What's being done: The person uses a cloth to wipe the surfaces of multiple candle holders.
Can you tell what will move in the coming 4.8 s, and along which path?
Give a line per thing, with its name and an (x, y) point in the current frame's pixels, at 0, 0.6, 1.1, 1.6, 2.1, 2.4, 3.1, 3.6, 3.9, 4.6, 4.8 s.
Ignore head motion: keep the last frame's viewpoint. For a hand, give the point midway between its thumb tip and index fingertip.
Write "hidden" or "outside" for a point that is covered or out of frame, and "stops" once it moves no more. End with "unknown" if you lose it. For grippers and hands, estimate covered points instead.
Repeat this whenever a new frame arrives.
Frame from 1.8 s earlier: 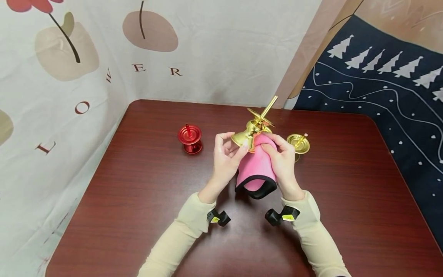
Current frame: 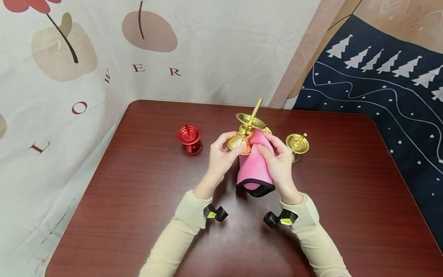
gold candle holder: (246, 131) (241, 134) (231, 128) (230, 127) (229, 131) (228, 133) (229, 135) stops
pink cloth with black trim: (255, 165) (257, 167) (256, 177) (263, 182) (269, 181) stops
left hand: (236, 141) (234, 141) (225, 137) (224, 133) (223, 137) (222, 138) (222, 140) (221, 140) (220, 145) (206, 151) (200, 151)
right hand: (254, 140) (248, 145) (248, 159) (260, 164) (269, 165) (270, 165) (271, 165) (269, 165) stops

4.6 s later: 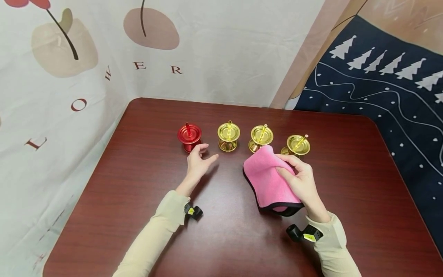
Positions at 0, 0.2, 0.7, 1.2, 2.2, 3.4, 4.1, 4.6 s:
red candle holder: (190, 138) (190, 138) (190, 138) (190, 138) (190, 137) (200, 137) (218, 140) (234, 145)
pink cloth with black trim: (270, 180) (270, 180) (270, 180) (269, 179) (269, 179) (267, 177) (260, 165) (255, 164)
left hand: (206, 151) (200, 150) (184, 146) (182, 141) (185, 142) (193, 142) (209, 145) (221, 148)
right hand: (271, 163) (270, 163) (270, 163) (270, 162) (269, 162) (268, 158) (266, 146) (260, 143)

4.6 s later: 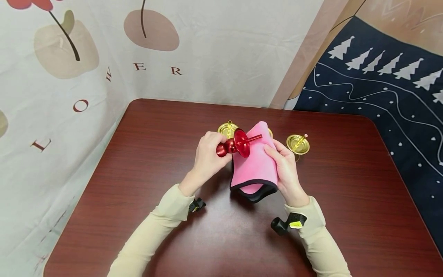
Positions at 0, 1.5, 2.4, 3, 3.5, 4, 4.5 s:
red candle holder: (234, 145) (246, 143) (245, 144) (240, 145) (238, 142) (238, 145) (243, 147)
pink cloth with black trim: (255, 164) (259, 157) (258, 157) (256, 165) (256, 157) (261, 157) (267, 153)
left hand: (222, 148) (234, 145) (232, 146) (232, 147) (230, 145) (230, 146) (233, 148)
right hand: (260, 143) (261, 140) (261, 140) (254, 146) (250, 151) (261, 154) (270, 148)

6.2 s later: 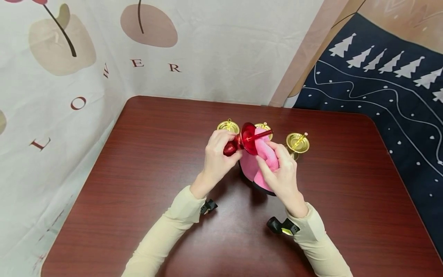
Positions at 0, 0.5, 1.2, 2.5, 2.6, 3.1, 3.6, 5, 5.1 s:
red candle holder: (241, 142) (239, 142) (239, 144) (242, 143) (243, 142) (239, 144) (244, 141) (253, 130) (253, 130)
pink cloth with black trim: (261, 162) (261, 167) (270, 161) (264, 163) (258, 168) (266, 162) (253, 171) (253, 165) (253, 165)
right hand: (255, 151) (254, 162) (256, 155) (257, 154) (254, 154) (258, 153) (254, 147) (258, 143) (258, 143)

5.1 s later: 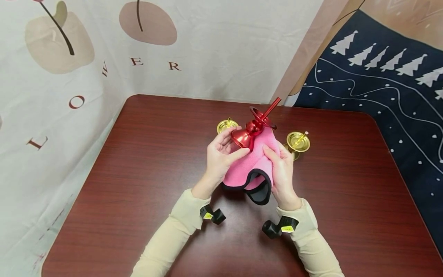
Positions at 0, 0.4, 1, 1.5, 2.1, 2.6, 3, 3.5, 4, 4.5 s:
red candle holder: (253, 129) (262, 136) (255, 126) (255, 127) (257, 126) (251, 124) (255, 126) (258, 132) (250, 126) (247, 122)
right hand: (259, 142) (258, 142) (252, 150) (257, 150) (252, 148) (260, 145) (259, 142) (254, 139) (253, 144) (253, 146)

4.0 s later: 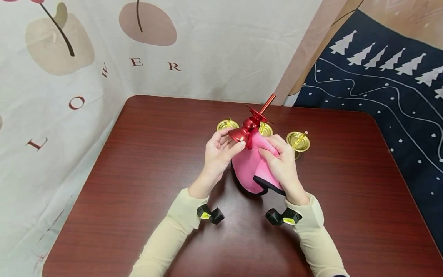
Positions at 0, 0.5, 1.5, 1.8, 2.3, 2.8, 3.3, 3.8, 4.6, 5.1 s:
red candle holder: (250, 126) (247, 122) (247, 126) (246, 128) (239, 137) (231, 138) (204, 130) (190, 131) (187, 133) (187, 133)
pink cloth with black trim: (255, 165) (255, 161) (253, 161) (254, 161) (253, 167) (253, 167) (262, 162) (294, 166) (326, 179) (332, 181)
left hand: (232, 136) (230, 134) (230, 137) (233, 140) (231, 143) (225, 140) (200, 134) (187, 135) (182, 136) (182, 136)
right hand: (253, 144) (252, 146) (254, 141) (252, 141) (247, 146) (245, 148) (272, 150) (310, 153) (346, 167) unknown

